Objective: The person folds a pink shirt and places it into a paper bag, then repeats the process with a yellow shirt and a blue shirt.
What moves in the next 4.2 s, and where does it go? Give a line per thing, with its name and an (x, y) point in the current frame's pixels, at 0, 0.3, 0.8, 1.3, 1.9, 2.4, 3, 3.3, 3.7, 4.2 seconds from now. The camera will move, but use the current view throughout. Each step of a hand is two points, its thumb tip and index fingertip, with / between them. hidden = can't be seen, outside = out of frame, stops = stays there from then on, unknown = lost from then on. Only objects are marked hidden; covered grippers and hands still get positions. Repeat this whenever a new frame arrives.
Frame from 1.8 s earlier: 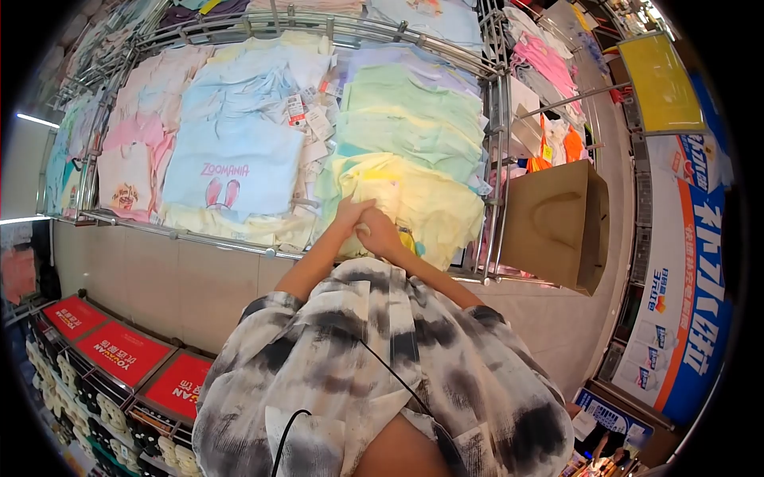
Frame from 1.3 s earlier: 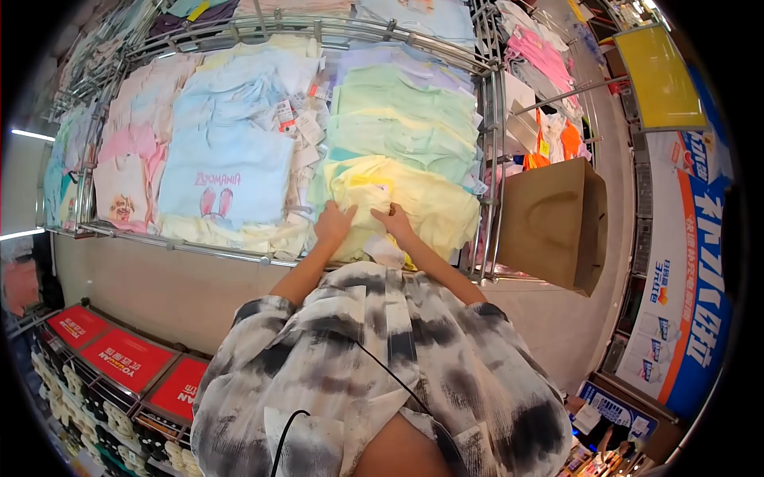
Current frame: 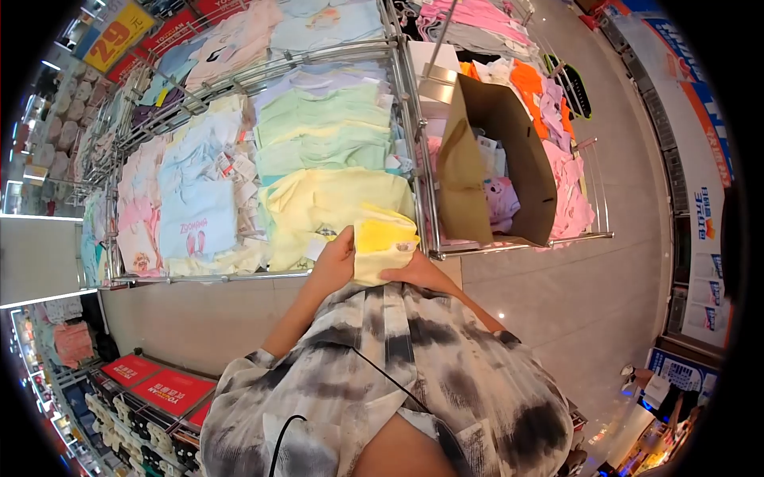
pale yellow shirt: (384, 244) (412, 245) (476, 166) (488, 195) (290, 229) stops
brown paper bag: (492, 165) (492, 165) (492, 165) (492, 165) (492, 165) (498, 153) (349, 170) (318, 207) (315, 204) (298, 204)
left hand: (367, 245)/(369, 231) (424, 239)/(397, 206) (564, 240)/(483, 139) (490, 173)/(501, 132) (485, 175)/(462, 157) (484, 146)/(479, 167) (260, 191)/(271, 217) (260, 226)/(263, 243) (251, 226)/(255, 241) (240, 306)/(245, 304)
right hand: (382, 274)/(377, 243) (438, 270)/(438, 234) (534, 204)/(555, 143) (505, 183)/(500, 136) (546, 150)/(551, 145) (554, 130)/(547, 138) (364, 149)/(360, 153) (321, 201)/(319, 206) (318, 212)/(321, 220) (274, 320)/(273, 317)

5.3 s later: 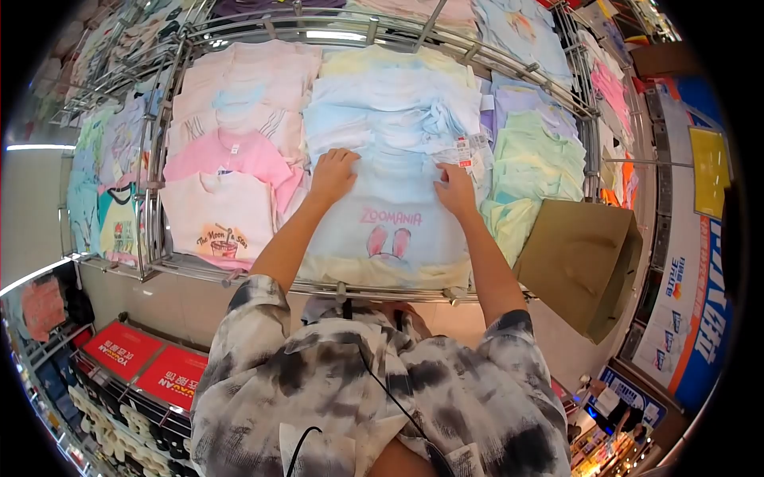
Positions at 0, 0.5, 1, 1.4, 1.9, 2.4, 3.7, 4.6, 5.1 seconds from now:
light blue bunny-print T-shirt: (392, 207) (395, 225) (397, 254) (426, 337) (440, 286) (388, 205) (388, 220) (385, 213) (384, 212)
left hand: (353, 173)/(357, 157) (358, 213)/(358, 206) (347, 315)/(341, 301) (360, 423)/(346, 426) (309, 224)/(278, 218) (311, 196)/(284, 177) (306, 302)/(288, 287) (302, 220)/(295, 217) (283, 200)/(283, 213)
right hand: (438, 185)/(440, 169) (448, 231)/(451, 217) (472, 290)/(477, 287) (527, 352)/(527, 348) (565, 216)/(564, 206) (487, 190)/(493, 180) (476, 286)/(480, 271) (473, 222)/(467, 219) (477, 204)/(474, 206)

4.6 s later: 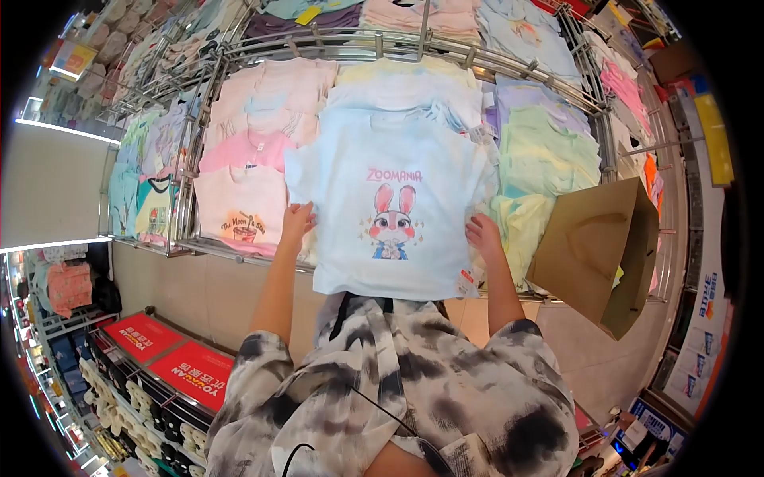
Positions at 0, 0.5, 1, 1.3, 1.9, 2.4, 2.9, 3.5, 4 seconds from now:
light blue bunny-print T-shirt: (392, 205) (391, 204) (392, 203) (393, 203) (409, 205) (407, 206) (395, 195) (381, 196) (404, 209)
left hand: (311, 203)/(306, 204) (298, 189)/(297, 201) (297, 184)/(301, 181) (316, 176)/(313, 171) (415, 191)/(410, 166) (418, 172)/(422, 145) (390, 202)/(383, 172) (347, 248)/(336, 232) (377, 280)/(383, 267)
right hand: (479, 213)/(474, 213) (483, 197)/(481, 201) (477, 197)/(482, 204) (479, 199)/(480, 203) (478, 198)/(481, 200) (474, 194)/(470, 197) (451, 170)/(455, 164) (397, 201)/(400, 179) (451, 260)/(469, 243)

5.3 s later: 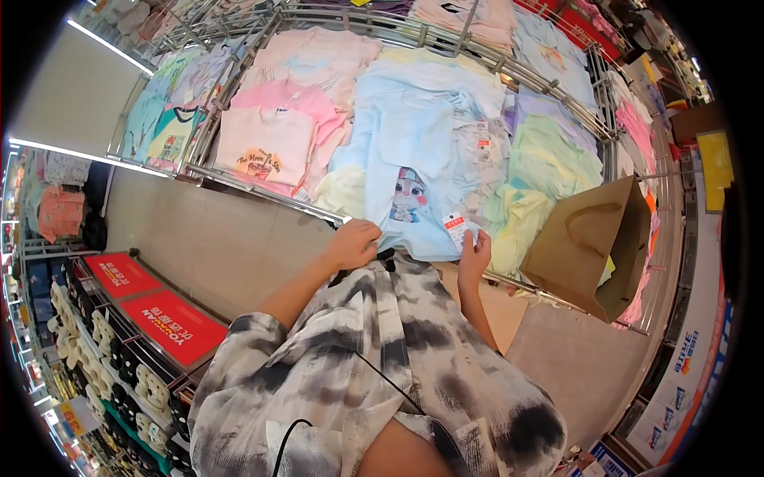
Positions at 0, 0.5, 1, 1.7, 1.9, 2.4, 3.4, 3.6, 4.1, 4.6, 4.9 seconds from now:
light blue bunny-print T-shirt: (414, 179) (407, 183) (407, 184) (410, 183) (410, 184) (408, 181) (399, 218) (395, 219) (411, 176) (412, 170) (413, 168)
left hand: (373, 245)/(374, 239) (390, 256)/(395, 245) (388, 253)/(389, 246) (375, 247)/(365, 240) (385, 248)/(379, 246) (377, 251)/(379, 247) (353, 296)/(364, 286) (352, 292)/(357, 284) (379, 171)/(382, 173) (400, 127)/(398, 134) (402, 130)/(392, 119)
right hand: (469, 232)/(473, 230) (424, 248)/(430, 238) (401, 261)/(395, 247) (430, 249)/(429, 247) (435, 262)/(435, 265) (424, 258)/(419, 259) (411, 313)/(405, 306) (407, 320)/(408, 309) (445, 190)/(443, 188) (448, 144)/(448, 150) (446, 145)/(453, 143)

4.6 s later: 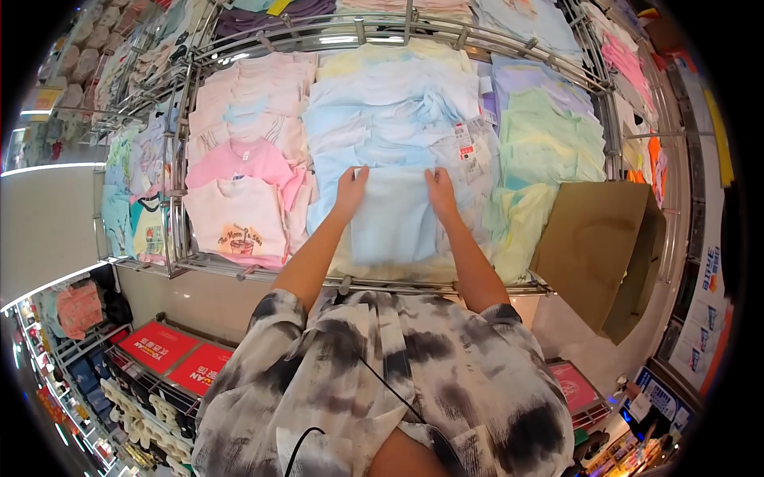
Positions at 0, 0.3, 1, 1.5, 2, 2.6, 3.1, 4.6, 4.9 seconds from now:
light blue bunny-print T-shirt: (394, 209) (394, 209) (398, 211) (396, 214) (396, 215) (395, 214) (393, 211) (392, 218) (391, 246)
left hand: (366, 168)/(367, 173) (369, 171)/(355, 160) (370, 235)/(364, 211) (354, 233)/(348, 232) (364, 182)/(357, 184) (349, 172)/(345, 178) (391, 212)/(390, 185) (351, 257)/(361, 247) (348, 276)/(353, 272)
right hand: (426, 170)/(427, 173) (423, 174)/(431, 168) (437, 245)/(443, 229) (441, 241)/(445, 245) (430, 190)/(434, 189) (435, 170)/(440, 176) (401, 208)/(401, 181) (437, 256)/(429, 247) (434, 281)/(429, 273)

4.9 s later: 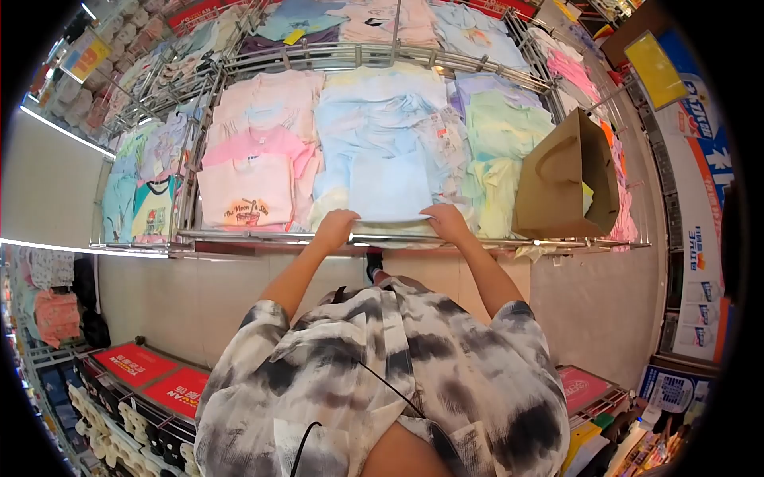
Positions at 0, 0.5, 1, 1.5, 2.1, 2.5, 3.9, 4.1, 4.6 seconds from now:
light blue bunny-print T-shirt: (389, 191) (390, 189) (390, 177) (400, 166) (392, 173) (395, 178) (358, 179) (364, 178) (375, 181)
left hand: (352, 221)/(357, 219) (355, 196)/(353, 194) (358, 158)/(353, 160) (388, 169)/(387, 148) (381, 189)/(377, 166) (399, 211)/(398, 183) (363, 201)/(365, 184) (393, 184)/(396, 172) (377, 191)/(372, 168)
right hand: (429, 219)/(424, 213) (429, 194)/(433, 196) (421, 160)/(428, 164) (414, 165)/(418, 147) (404, 180)/(405, 158) (428, 189)/(442, 184) (363, 191)/(364, 185) (355, 205)/(355, 196) (389, 186)/(393, 180)

